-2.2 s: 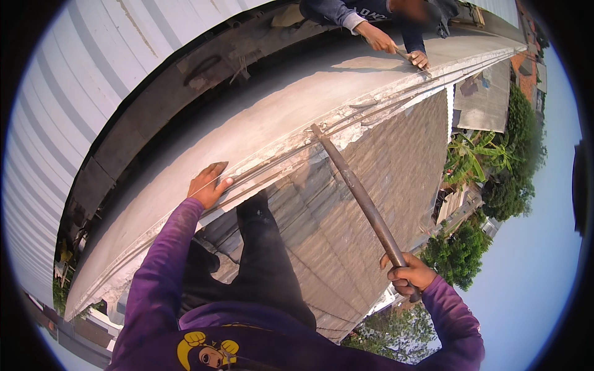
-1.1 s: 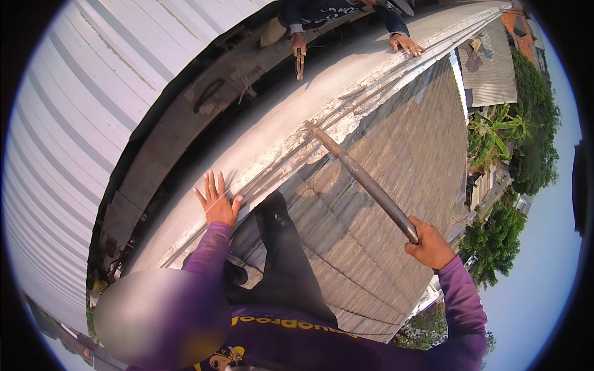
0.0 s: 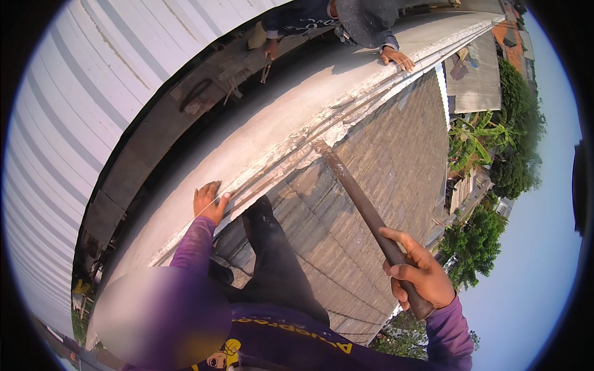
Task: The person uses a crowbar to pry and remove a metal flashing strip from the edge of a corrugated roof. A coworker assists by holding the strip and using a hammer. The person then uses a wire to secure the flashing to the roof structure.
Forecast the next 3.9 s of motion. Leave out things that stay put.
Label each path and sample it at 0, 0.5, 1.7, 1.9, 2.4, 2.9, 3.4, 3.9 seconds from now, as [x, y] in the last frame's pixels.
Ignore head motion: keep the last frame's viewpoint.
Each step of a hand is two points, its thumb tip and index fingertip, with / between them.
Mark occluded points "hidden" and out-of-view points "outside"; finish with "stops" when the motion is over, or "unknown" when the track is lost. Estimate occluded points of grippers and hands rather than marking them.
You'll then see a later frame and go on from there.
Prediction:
rusty metal pipe bar: [366, 208] [379, 179] [354, 100] [322, 109] [363, 94] [348, 95] [349, 120] [354, 136]
left hand: [228, 195]/[219, 182] [232, 194]/[221, 183] [222, 197]/[216, 180] [218, 195]/[209, 179] [221, 193]/[219, 182] [213, 209]/[209, 192] [204, 243]/[184, 215] [206, 240]/[184, 215]
right hand: [394, 272]/[384, 245] [430, 202]/[410, 182] [402, 15]/[394, 25] outside/[339, 11] [434, 7]/[442, 4] outside [444, 7]/[458, 44] [467, 60]/[465, 68]

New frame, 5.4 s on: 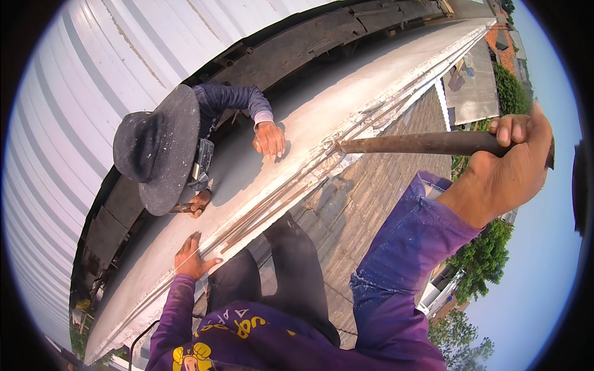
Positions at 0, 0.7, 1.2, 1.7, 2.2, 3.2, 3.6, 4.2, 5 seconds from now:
rusty metal pipe bar: [432, 144] [423, 115] [419, 97] [421, 108] [385, 133] [359, 184] [396, 142] [425, 106] [460, 97]
left hand: [221, 262]/[197, 234] [220, 262]/[197, 233] [219, 262]/[196, 233] [218, 263]/[195, 234] [224, 260]/[201, 232] [224, 264]/[201, 234] [226, 260]/[204, 231] [220, 260]/[196, 230] [207, 260]/[181, 239]
right hand: [532, 103]/[529, 119] [506, 55]/[505, 61] [492, 33]/[490, 40] [497, 44]/[492, 49] [475, 8]/[471, 30] [502, 247]/[474, 244] unknown

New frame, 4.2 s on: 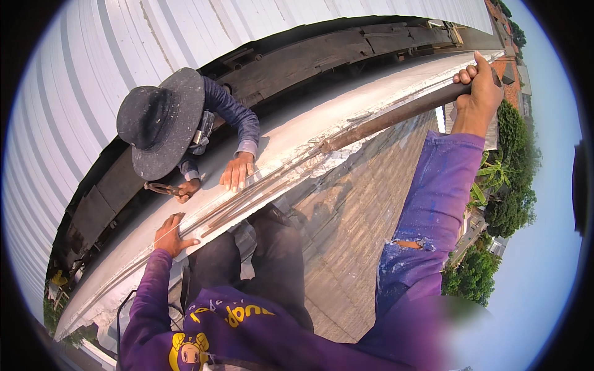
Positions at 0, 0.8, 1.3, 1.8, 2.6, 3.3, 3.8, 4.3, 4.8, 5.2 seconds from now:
rusty metal pipe bar: [404, 112] [437, 105] [402, 213] [336, 268] [318, 269] [307, 274] [301, 267] stops
left hand: [199, 245]/[181, 214] [187, 246]/[165, 221] [215, 196]/[229, 211] [244, 335]/[234, 314] [206, 225]/[216, 225] [200, 224]/[206, 216] [203, 225]/[212, 222] [215, 234]/[198, 223] [217, 220]/[198, 206] [210, 210]/[197, 213]
right hand: [471, 52]/[470, 58] [486, 53]/[484, 56] [385, 206]/[398, 213] [313, 277]/[329, 278] [301, 274]/[315, 270] [294, 276]/[306, 274] [288, 268]/[300, 265] stops

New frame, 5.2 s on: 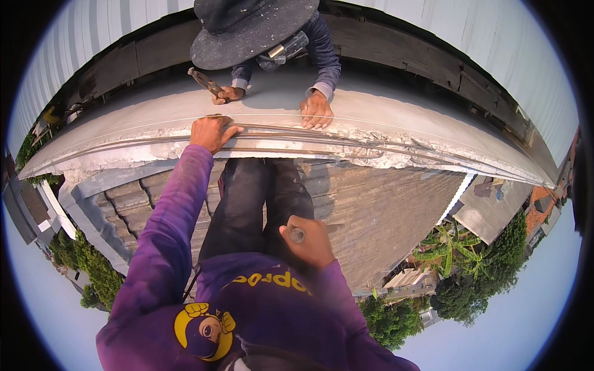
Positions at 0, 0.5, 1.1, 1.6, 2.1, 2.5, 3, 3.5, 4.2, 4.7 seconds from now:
rusty metal pipe bar: [296, 235] [288, 235] [300, 238] [297, 236] [293, 235] [293, 235] [289, 232] [285, 230] [320, 219] [315, 208]
left hand: [241, 129]/[226, 123] [241, 145]/[228, 116] [231, 155]/[221, 137] [233, 152]/[222, 138] [231, 151]/[219, 144] [230, 153]/[221, 143] [228, 152]/[220, 139] [224, 150]/[216, 141] [237, 154]/[226, 138] [175, 147]/[158, 159]
right hand: [281, 229]/[293, 233] [276, 231]/[286, 235] [283, 233]/[294, 238] [278, 231]/[291, 235] [280, 229]/[292, 234] [279, 230]/[291, 234] [278, 227]/[289, 231] [278, 226]/[289, 229] [290, 220]/[302, 226] [280, 215]/[292, 219]

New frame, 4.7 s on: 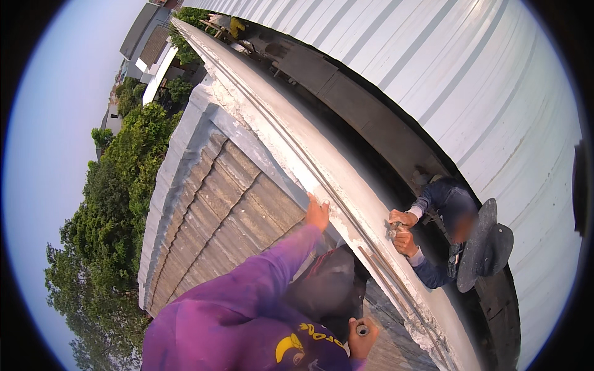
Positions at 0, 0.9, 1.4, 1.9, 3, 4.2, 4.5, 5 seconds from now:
rusty metal pipe bar: [362, 330] [346, 316] [368, 327] [371, 297] [363, 292] hidden hidden hidden
steel pincer pliers: [394, 229] [394, 229] [394, 229] [394, 229] hidden [372, 252] [344, 278] [332, 269]
left hand: [324, 200]/[302, 190] [325, 209]/[314, 188] [315, 214]/[337, 193] [307, 210]/[324, 194] [363, 231]/[364, 234] [349, 266]/[346, 259] [329, 269]/[333, 261] [327, 269]/[335, 264]
right hand: [351, 318]/[355, 327] [353, 309]/[352, 317] [380, 337]/[375, 337] [361, 296]/[366, 297] [334, 273]/[340, 276] [338, 281]/[342, 283] [351, 334]/[356, 338] [326, 273]/[338, 273]

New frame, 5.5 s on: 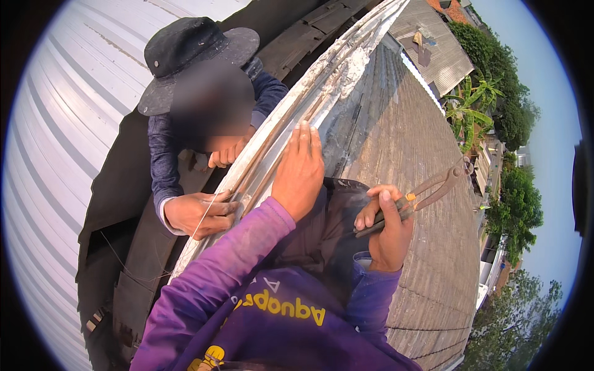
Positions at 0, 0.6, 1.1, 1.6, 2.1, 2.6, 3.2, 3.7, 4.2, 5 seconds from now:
steel pincer pliers: [416, 198] [401, 189] [388, 150] [355, 125] [321, 134] [350, 128] [304, 187] [305, 184] [300, 187] [276, 195]
left hand: [313, 161]/[312, 130] [328, 117]/[321, 97] [325, 120]/[319, 96] [315, 144]/[302, 113] [284, 184]/[277, 154] [276, 180]/[268, 154] [271, 183]/[262, 151] [269, 192]/[265, 161] [270, 193]/[268, 163] [257, 198]/[253, 170]
right hand: [385, 192]/[373, 196] [373, 189]/[366, 184] [367, 151]/[361, 146] [335, 129]/[329, 127] [306, 150]/[303, 150] [343, 149]/[345, 134] [303, 196]/[303, 194] [304, 194]/[303, 193] [299, 197]/[300, 197] [277, 204]/[286, 201]

